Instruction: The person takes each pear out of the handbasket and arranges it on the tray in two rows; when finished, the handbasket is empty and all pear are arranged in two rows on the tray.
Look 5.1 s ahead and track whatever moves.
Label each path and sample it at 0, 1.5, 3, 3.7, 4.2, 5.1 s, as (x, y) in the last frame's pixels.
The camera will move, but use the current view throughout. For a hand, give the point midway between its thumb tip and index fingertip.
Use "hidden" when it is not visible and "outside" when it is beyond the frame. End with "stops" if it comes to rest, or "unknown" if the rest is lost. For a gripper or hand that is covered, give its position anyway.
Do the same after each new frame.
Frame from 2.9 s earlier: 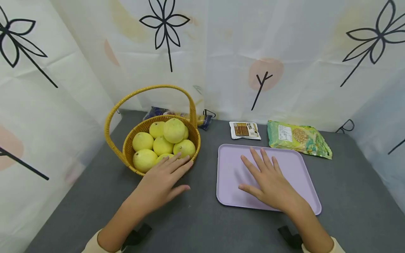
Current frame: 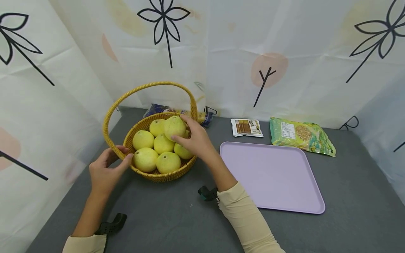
yellow-green pear: (175, 128) (182, 128) (228, 135) (232, 145) stops
left hand: (125, 153) (125, 153) (121, 146) (118, 145) stops
right hand: (175, 126) (181, 126) (228, 134) (233, 144) (233, 145) (231, 142)

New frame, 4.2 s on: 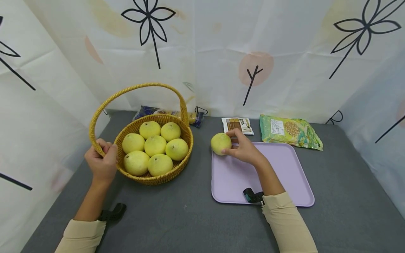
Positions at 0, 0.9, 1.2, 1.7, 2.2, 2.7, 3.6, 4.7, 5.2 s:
right hand: (224, 144) (222, 141) (216, 136) (190, 139) (174, 148) (171, 152) (170, 147) (168, 144) (169, 139)

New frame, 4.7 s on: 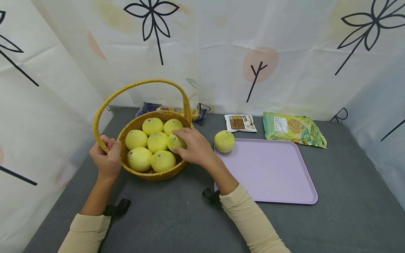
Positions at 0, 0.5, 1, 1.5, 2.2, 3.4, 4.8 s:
yellow-green pear: (177, 143) (177, 141) (184, 138) (204, 136) (229, 131) (246, 142) (245, 142)
right hand: (171, 141) (172, 136) (179, 133) (200, 130) (228, 125) (245, 135) (243, 135)

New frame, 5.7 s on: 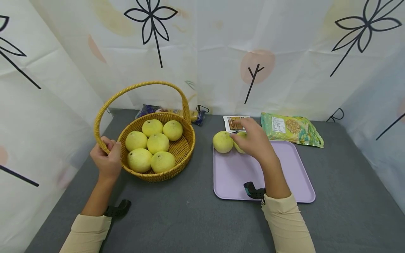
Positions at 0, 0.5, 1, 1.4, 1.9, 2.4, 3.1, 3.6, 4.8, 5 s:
yellow-green pear: (163, 162) (163, 162) (163, 162) (162, 162) (162, 162) (162, 161) (163, 157) (170, 153) (186, 152) (187, 153)
right hand: (231, 130) (179, 148) (161, 160) (157, 160) (157, 160) (157, 159) (160, 151) (168, 147) (185, 148) (185, 149)

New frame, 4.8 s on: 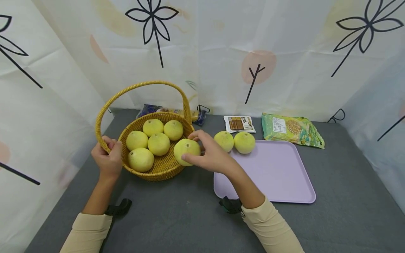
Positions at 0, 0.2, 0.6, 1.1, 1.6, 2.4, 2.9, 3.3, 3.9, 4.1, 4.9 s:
yellow-green pear: (187, 152) (188, 153) (188, 153) (204, 142) (232, 130) (267, 133) (270, 144) (268, 146) (266, 145) stops
right hand: (185, 148) (185, 148) (186, 150) (200, 139) (228, 124) (265, 125) (269, 135) (267, 139) (265, 137) (265, 136) (264, 129)

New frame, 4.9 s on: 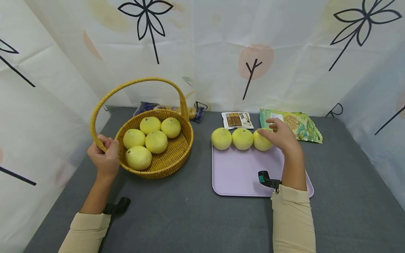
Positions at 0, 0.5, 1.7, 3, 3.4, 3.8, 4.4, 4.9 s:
yellow-green pear: (170, 127) (170, 127) (168, 127) (166, 123) (166, 123) (167, 127) (165, 135) (169, 140)
right hand: (262, 125) (242, 119) (165, 124) (163, 118) (165, 118) (165, 125) (162, 131) (166, 135)

